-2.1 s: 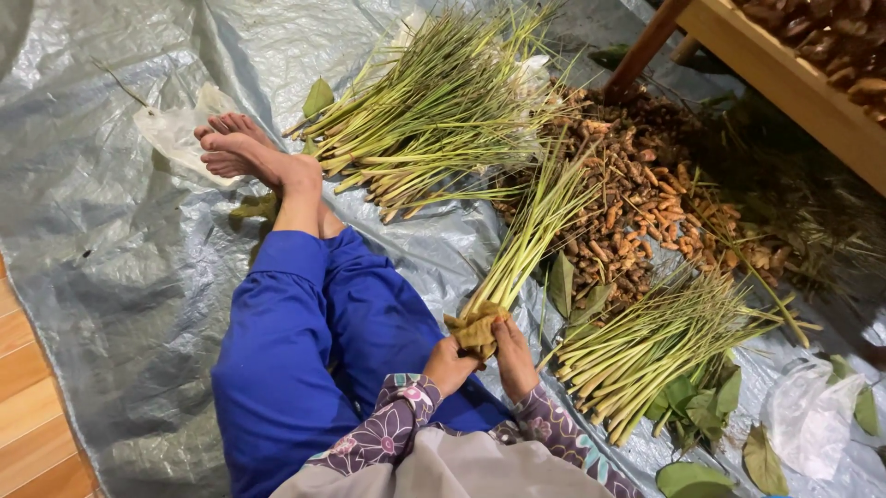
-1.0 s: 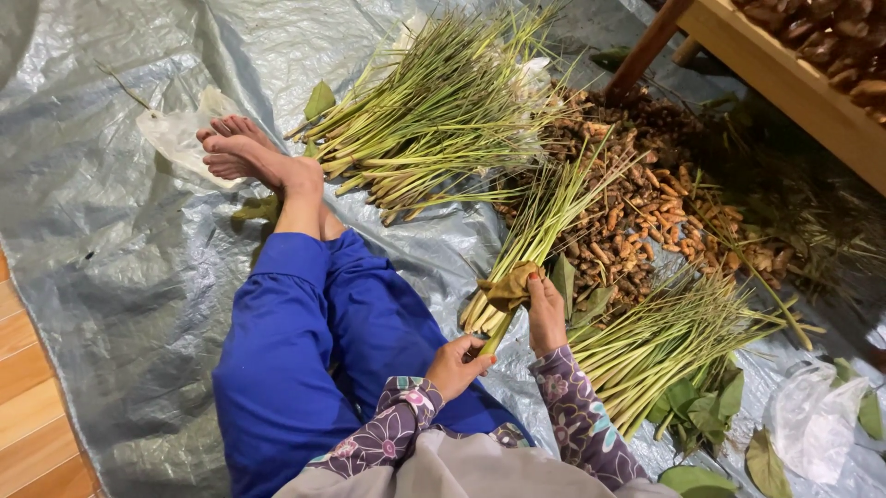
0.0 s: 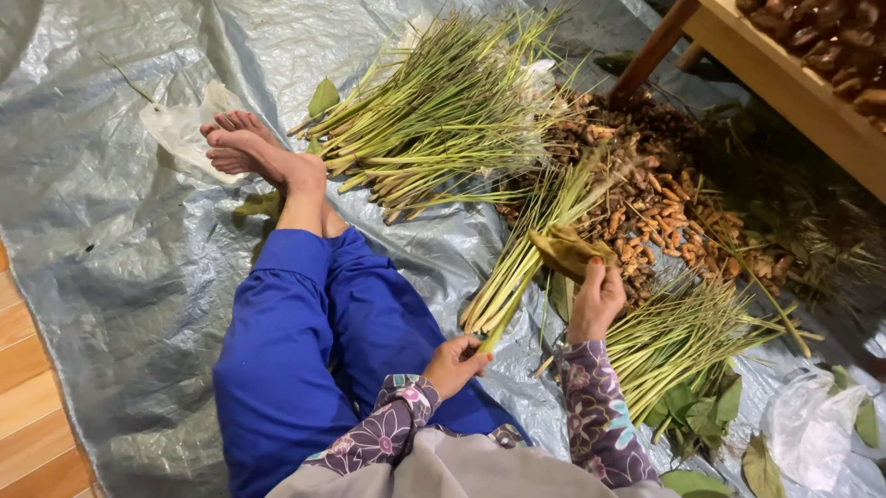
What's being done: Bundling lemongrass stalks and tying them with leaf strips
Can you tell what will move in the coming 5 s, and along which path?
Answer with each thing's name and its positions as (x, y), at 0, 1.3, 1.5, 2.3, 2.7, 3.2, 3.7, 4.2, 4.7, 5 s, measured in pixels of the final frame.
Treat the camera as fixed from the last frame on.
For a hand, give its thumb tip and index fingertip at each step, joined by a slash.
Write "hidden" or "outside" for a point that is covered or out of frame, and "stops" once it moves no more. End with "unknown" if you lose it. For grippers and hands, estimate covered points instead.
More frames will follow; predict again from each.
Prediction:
olive-brown wiping cloth: (570, 252) (491, 317) (498, 306) (538, 262) (559, 258) (494, 321) (484, 325) (509, 299) (531, 281) (527, 280)
single lemongrass stalk: (541, 260) (522, 269) (523, 267) (539, 272) (545, 276) (506, 265) (514, 277) (517, 274) (524, 286) (522, 286)
left hand: (487, 356)/(487, 348) (488, 353)/(486, 346) (491, 354)/(488, 346) (494, 360)/(491, 352) (487, 350)/(491, 350) (467, 330)/(474, 337) (471, 335)/(475, 352) (483, 345)/(478, 368) (486, 352)/(484, 372) (487, 348)/(491, 363)
right hand: (593, 257)/(583, 259) (495, 314)/(490, 326) (500, 301)/(491, 310) (539, 264)/(531, 269) (563, 257)/(553, 267) (497, 322)/(495, 353) (478, 325)/(471, 338) (505, 302)/(499, 306) (526, 277)/(521, 282) (521, 276)/(518, 282)

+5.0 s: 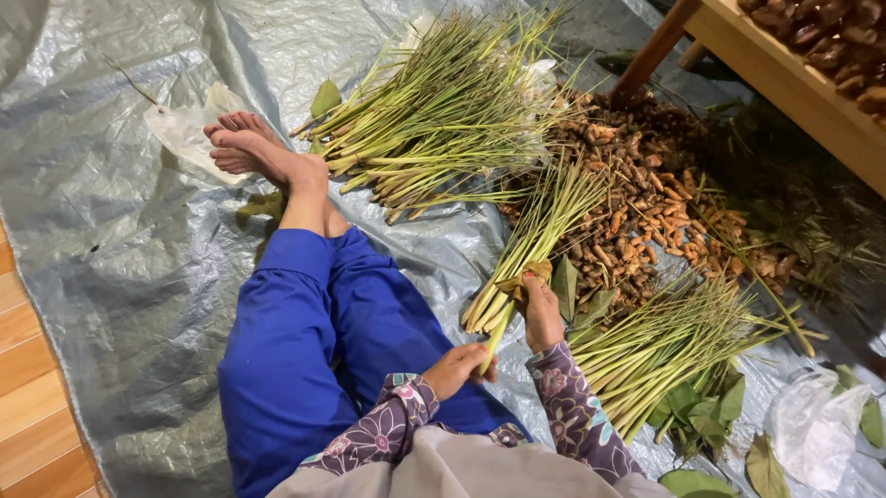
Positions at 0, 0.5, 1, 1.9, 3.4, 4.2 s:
olive-brown wiping cloth: (529, 278) (507, 287) (527, 268) (481, 324) (538, 266) (484, 326)
single lemongrass stalk: (523, 284) (507, 285) (515, 291) (503, 284) (514, 291) (509, 284)
left hand: (489, 346)/(493, 361) (484, 350)/(490, 340) (487, 354)/(493, 343) (463, 332)/(470, 318) (479, 346)/(481, 330) (465, 332)/(478, 324)
right hand: (523, 274)/(519, 279) (503, 283)/(499, 288) (520, 264)/(516, 268) (469, 322)/(472, 344) (538, 258)/(529, 266) (468, 327)/(474, 359)

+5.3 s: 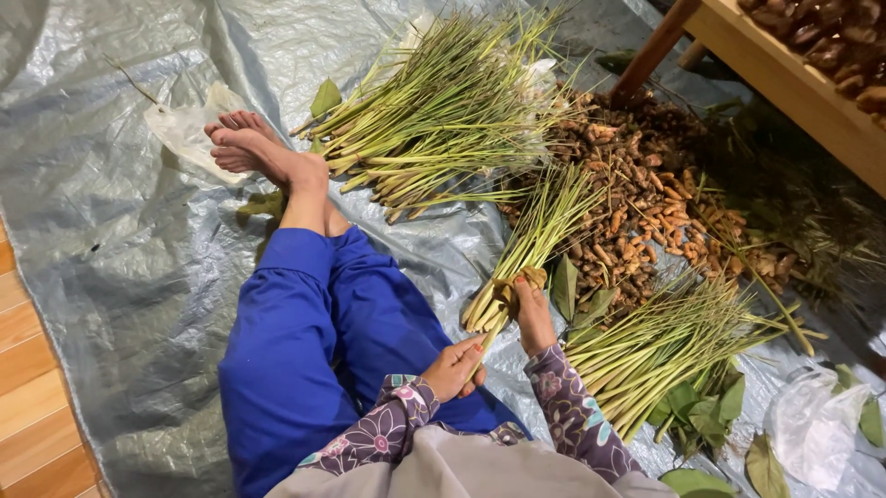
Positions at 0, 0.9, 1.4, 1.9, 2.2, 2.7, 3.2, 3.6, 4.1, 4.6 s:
olive-brown wiping cloth: (522, 285) (508, 308) (484, 315) (499, 301) (514, 290) (534, 270) (497, 317) (481, 324) (493, 312) (508, 299)
single lemongrass stalk: (512, 299) (492, 278) (508, 283) (512, 290) (516, 294) (520, 295) (490, 283) (504, 287) (507, 287) (511, 295)
left hand: (479, 348)/(491, 333) (465, 331)/(476, 327) (471, 334)/(481, 321) (475, 340)/(484, 331) (478, 346)/(489, 336) (478, 348)/(489, 338) (462, 329)/(471, 334) (464, 332)/(477, 331) (469, 334)/(478, 333) (472, 338)/(482, 337)
right hand: (517, 276)/(508, 284) (487, 293)/(480, 305) (480, 315)/(468, 330) (503, 296)/(488, 309) (518, 283)/(504, 290) (541, 262)/(527, 267) (486, 314)/(477, 343) (475, 326)/(474, 353) (492, 314)/(484, 330) (508, 294)/(495, 302)

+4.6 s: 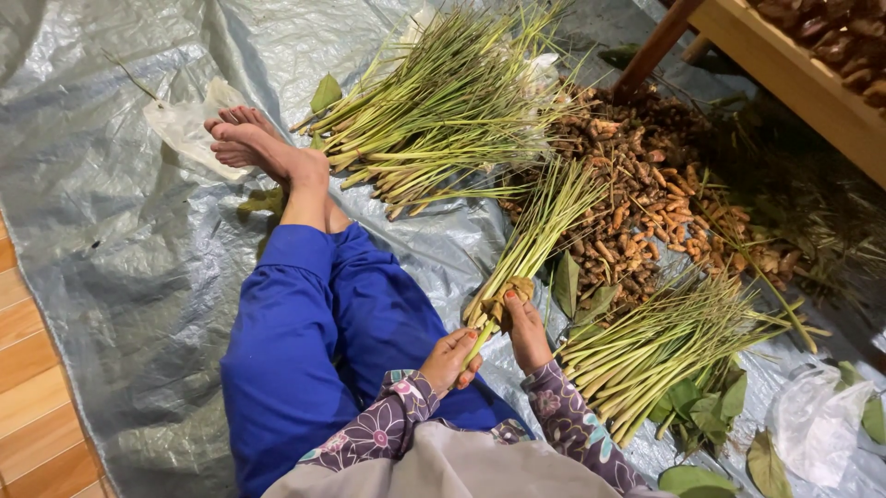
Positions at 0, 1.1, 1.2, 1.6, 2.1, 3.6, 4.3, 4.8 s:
olive-brown wiping cloth: (509, 296) (541, 265) (541, 265) (547, 262) (553, 262) (546, 278) (563, 267) (588, 255)
single lemongrass stalk: (512, 292) (517, 302) (519, 302) (518, 303) (519, 303) (505, 317) stops
left hand: (473, 335)/(483, 334) (486, 352)/(489, 349) (490, 356)/(490, 350) (488, 358)/(483, 347) (480, 357)/(479, 348) (470, 355)/(481, 344) (465, 351)/(474, 341) (464, 351)/(473, 342)
right hand: (509, 291)/(496, 300) (542, 259)/(534, 267) (539, 261)/(534, 268) (543, 251)/(540, 256) (549, 253)/(547, 250) (550, 279)/(542, 281) (561, 259)/(562, 270) (592, 250)/(591, 258)

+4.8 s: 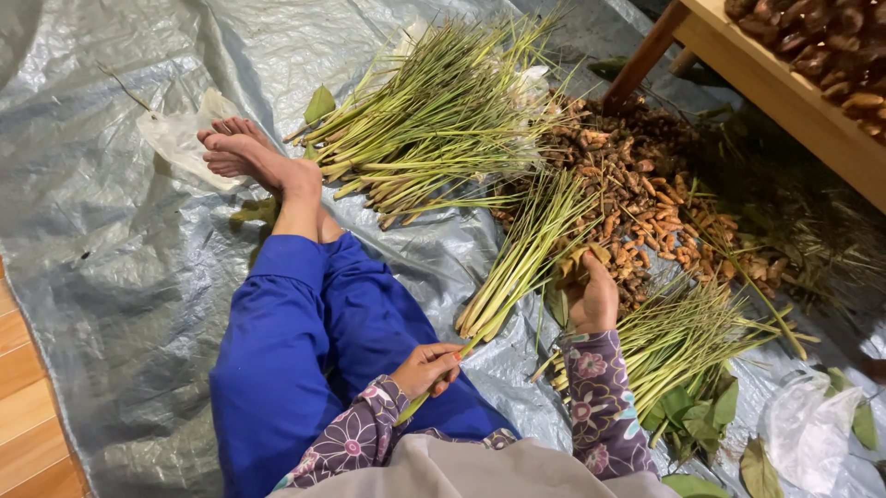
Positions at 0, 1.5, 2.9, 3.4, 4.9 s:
olive-brown wiping cloth: (580, 261) (512, 297) (572, 261) (603, 248) (483, 312)
single lemongrass stalk: (500, 318) (493, 325) (498, 327) (500, 329) (484, 328)
left hand: (458, 357)/(467, 349) (469, 361)/(467, 348) (473, 367)/(466, 361) (472, 370)/(466, 362) (463, 349)/(466, 366)
right hand: (584, 256)/(584, 264) (514, 290)/(509, 286) (572, 255)/(570, 256) (607, 245)/(609, 245) (491, 300)/(485, 298)

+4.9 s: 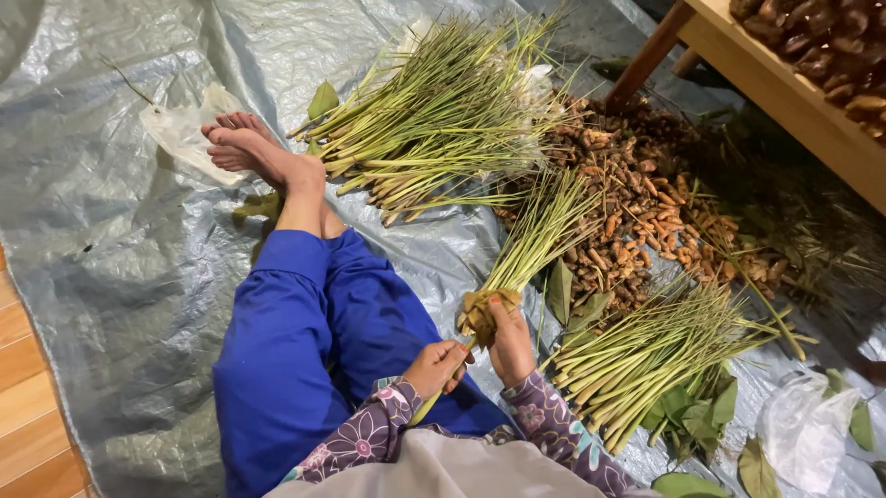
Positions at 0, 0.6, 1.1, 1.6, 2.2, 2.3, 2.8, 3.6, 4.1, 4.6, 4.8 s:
olive-brown wiping cloth: (486, 310) (526, 281) (553, 266) (578, 254) (596, 247) (599, 244) (507, 315) (522, 287) (539, 271) (462, 319) (469, 313)
single lemongrass stalk: (486, 325) (492, 328) (498, 326) (500, 327) (499, 327) (498, 325) (479, 309) (529, 277) (515, 269) (497, 277) (502, 272)
left hand: (465, 347)/(468, 363) (470, 354)/(473, 368) (471, 357)/(472, 371) (470, 358)/(473, 372) (468, 358)/(473, 370) (466, 357)/(471, 368) (462, 332)/(469, 341) (468, 342)/(472, 350) (467, 349)/(472, 341) stops
right hand: (493, 298)/(488, 295) (532, 273)/(528, 270) (559, 263)/(557, 258) (587, 250)/(584, 248) (601, 238)/(599, 238) (614, 235)/(610, 233) (535, 298)/(512, 302) (522, 269)/(517, 276) (557, 261)/(544, 264) (461, 315)/(463, 319) (467, 306)/(469, 307)

